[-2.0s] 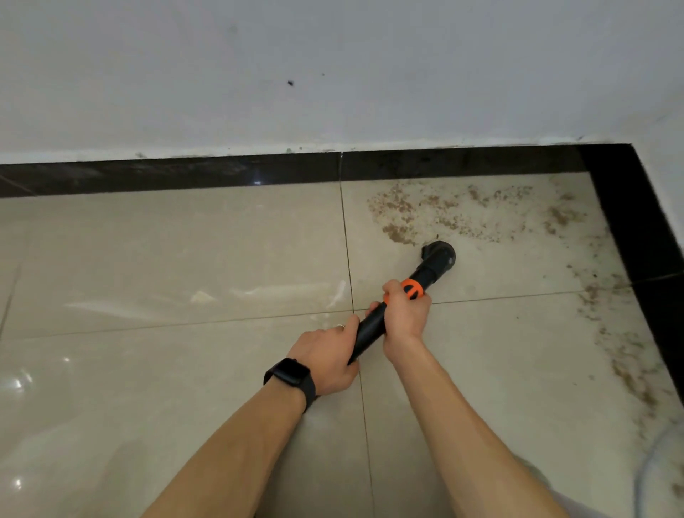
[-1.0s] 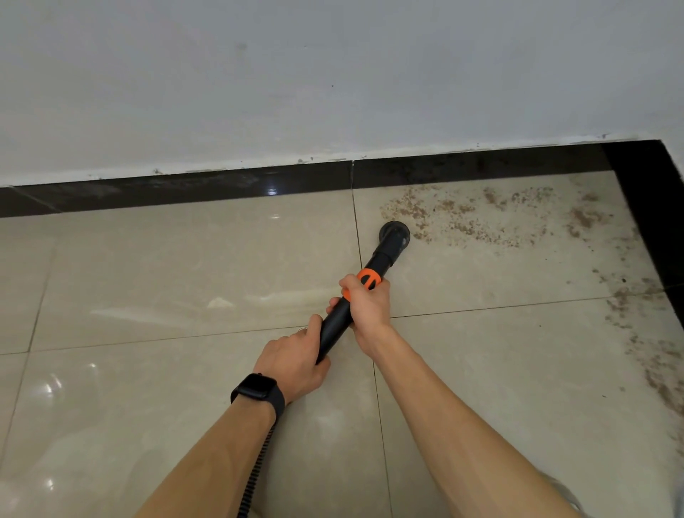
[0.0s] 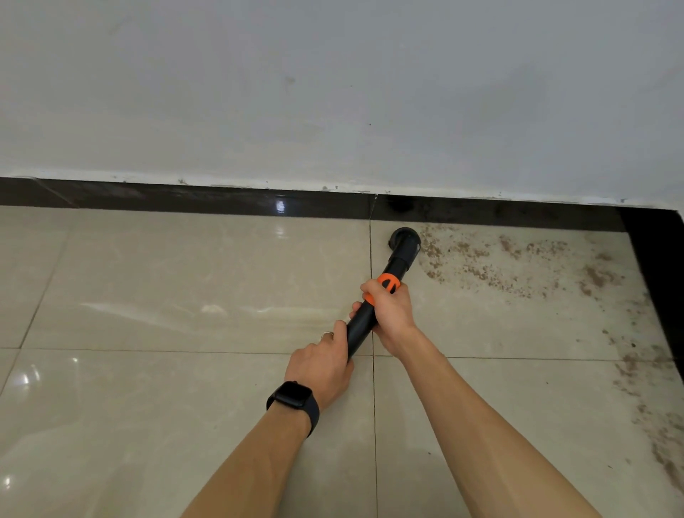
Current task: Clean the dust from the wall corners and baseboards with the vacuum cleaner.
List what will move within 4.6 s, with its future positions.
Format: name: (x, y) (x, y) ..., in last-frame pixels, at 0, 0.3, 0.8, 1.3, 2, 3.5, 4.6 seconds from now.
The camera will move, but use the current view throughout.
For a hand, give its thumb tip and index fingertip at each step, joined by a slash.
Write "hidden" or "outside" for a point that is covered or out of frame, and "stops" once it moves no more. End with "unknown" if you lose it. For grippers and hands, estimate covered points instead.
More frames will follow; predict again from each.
black vacuum hose wand with orange collar and round brush: (383, 290) (388, 280) (366, 276) (379, 335) (450, 343) (405, 286) (419, 328)
left hand: (349, 351)/(341, 332) (351, 336)/(346, 318) (336, 338)/(327, 322) (334, 396)/(328, 369) (396, 392)/(397, 362) (367, 343)/(360, 325) (364, 374)/(362, 353)
right hand: (358, 288)/(372, 283) (365, 282)/(377, 275) (344, 276)/(357, 270) (361, 329)/(374, 327) (431, 334)/(443, 333) (382, 286)/(392, 280) (396, 322)/(406, 321)

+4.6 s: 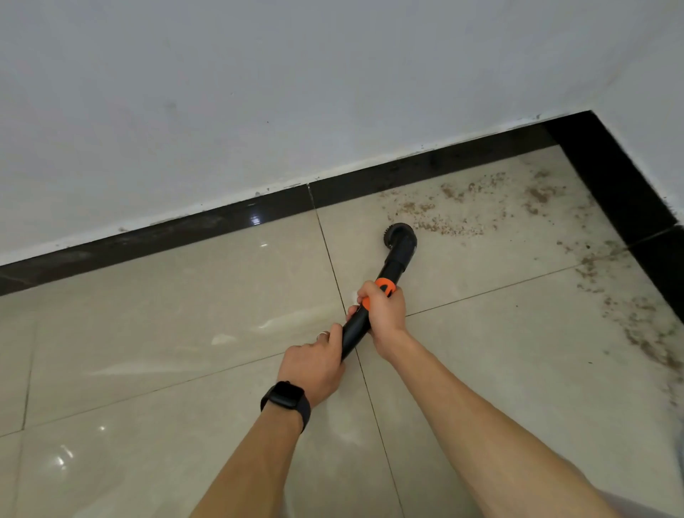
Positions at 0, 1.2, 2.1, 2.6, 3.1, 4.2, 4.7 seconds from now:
black vacuum hose wand with orange collar and round brush: (379, 294) (369, 253) (406, 313) (445, 308) (376, 296) (388, 268) (388, 250)
left hand: (341, 352)/(336, 333) (343, 311)/(336, 295) (365, 372)/(359, 344) (399, 360)/(394, 332) (347, 358)/(337, 338) (359, 328)/(351, 309) (364, 309)/(355, 291)
right hand: (357, 295)/(367, 291) (348, 259)/(356, 251) (386, 310)/(394, 307) (423, 301)/(435, 301) (359, 292)/(370, 291) (367, 274)/(375, 271) (368, 258)/(375, 255)

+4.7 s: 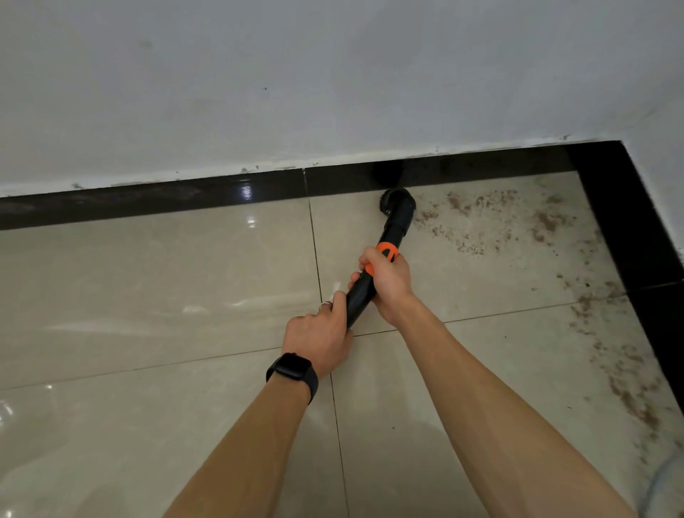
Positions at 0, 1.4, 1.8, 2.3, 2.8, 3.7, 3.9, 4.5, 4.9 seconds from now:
black vacuum hose wand with orange collar and round brush: (382, 258) (409, 302) (397, 281) (395, 259) (359, 256) (445, 314) (433, 307) (419, 281) (417, 262)
left hand: (345, 319)/(339, 298) (363, 363)/(359, 336) (359, 345)/(350, 322) (360, 321)/(351, 298) (332, 324)/(321, 305) (389, 369)/(390, 338) (382, 361)/(381, 331) (375, 338)/(370, 309) (375, 316)/(370, 293)
right hand: (359, 263)/(366, 261) (387, 301)/(395, 299) (373, 280)/(382, 277) (372, 258)/(381, 255) (336, 257)/(345, 252) (424, 309)/(432, 308) (411, 304)/(420, 306) (396, 282)/(403, 284) (395, 263)/(401, 262)

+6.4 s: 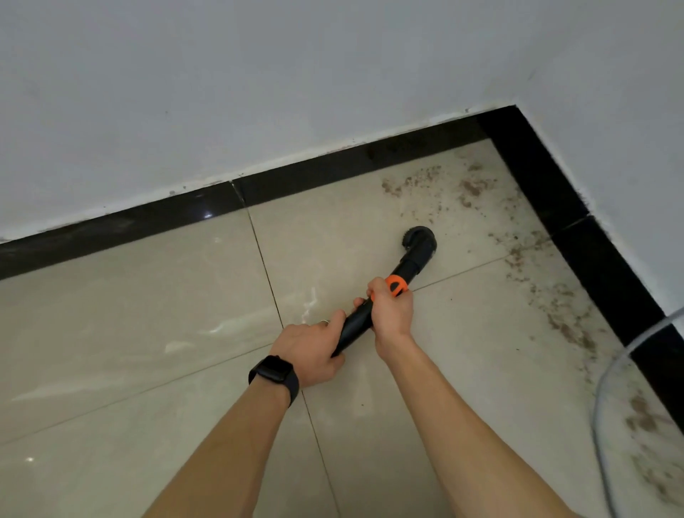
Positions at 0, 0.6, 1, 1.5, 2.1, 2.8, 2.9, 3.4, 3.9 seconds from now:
black vacuum hose wand with orange collar and round brush: (389, 290) (404, 276) (428, 289) (435, 298) (407, 348) (447, 340) (418, 329) (327, 303) (388, 272)
left hand: (344, 348)/(341, 319) (364, 332)/(358, 309) (382, 341)/(377, 316) (383, 346)/(380, 322) (343, 388)/(346, 359) (386, 381)/(384, 351) (360, 376)/(358, 345) (286, 364)/(276, 338) (350, 328)/(344, 301)
right hand: (370, 288)/(377, 288) (384, 274)/(391, 271) (412, 282)/(420, 284) (421, 289)/(429, 294) (395, 335)/(405, 343) (432, 326)/(442, 334) (403, 317)/(415, 324) (310, 296)/(326, 298) (367, 270)/(378, 268)

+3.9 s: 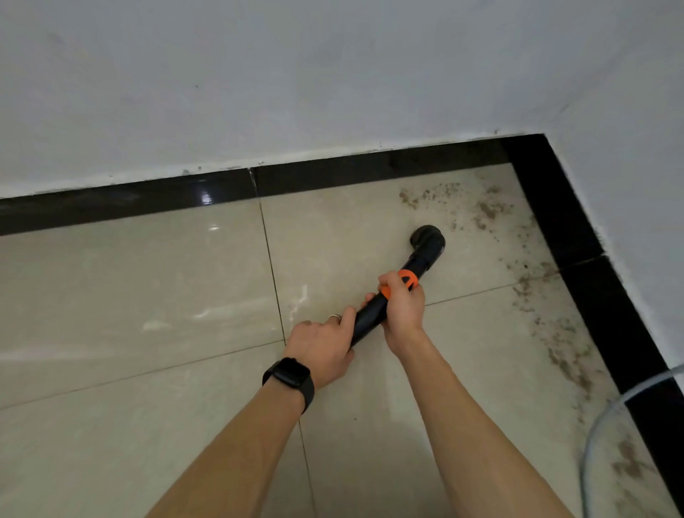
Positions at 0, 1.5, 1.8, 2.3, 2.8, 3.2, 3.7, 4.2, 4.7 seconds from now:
black vacuum hose wand with orange collar and round brush: (400, 285) (384, 230) (355, 233) (378, 257) (417, 284) (403, 258) (402, 235) (367, 230) (415, 293)
left hand: (353, 338)/(350, 309) (353, 289)/(345, 270) (325, 297)/(315, 280) (335, 312)/(329, 293) (363, 326)/(362, 303) (357, 310)/(353, 287) (358, 287)/(354, 267) (332, 290)/(324, 273) (360, 338)/(361, 312)
right hand: (378, 280)/(389, 279) (363, 233)/(371, 230) (332, 235)/(342, 234) (361, 252)/(367, 254) (396, 276)/(403, 276) (382, 256)/(389, 257) (379, 236)/(386, 236) (346, 230)/(353, 232) (396, 286)/(402, 288)

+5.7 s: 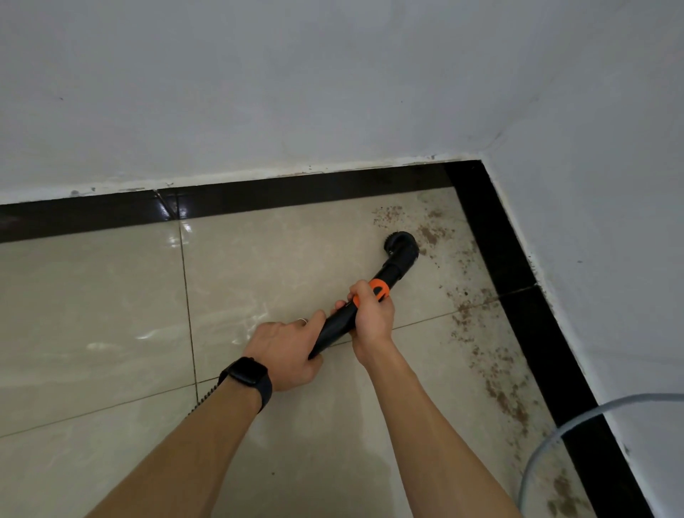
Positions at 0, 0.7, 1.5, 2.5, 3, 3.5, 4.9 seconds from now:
black vacuum hose wand with orange collar and round brush: (371, 295) (357, 265) (283, 282) (369, 257) (403, 253) (424, 240) (411, 222)
left hand: (322, 346)/(319, 321) (314, 320)/(308, 301) (268, 366)/(259, 347) (352, 332)/(354, 319) (394, 343)/(369, 326) (367, 315)/(359, 292) (343, 266)/(333, 242)
right hand: (348, 292)/(353, 294) (335, 264)/(341, 265) (253, 274)/(276, 275) (346, 258)/(356, 253) (383, 250)/(390, 247) (404, 235)/(413, 236) (405, 213)/(410, 219)

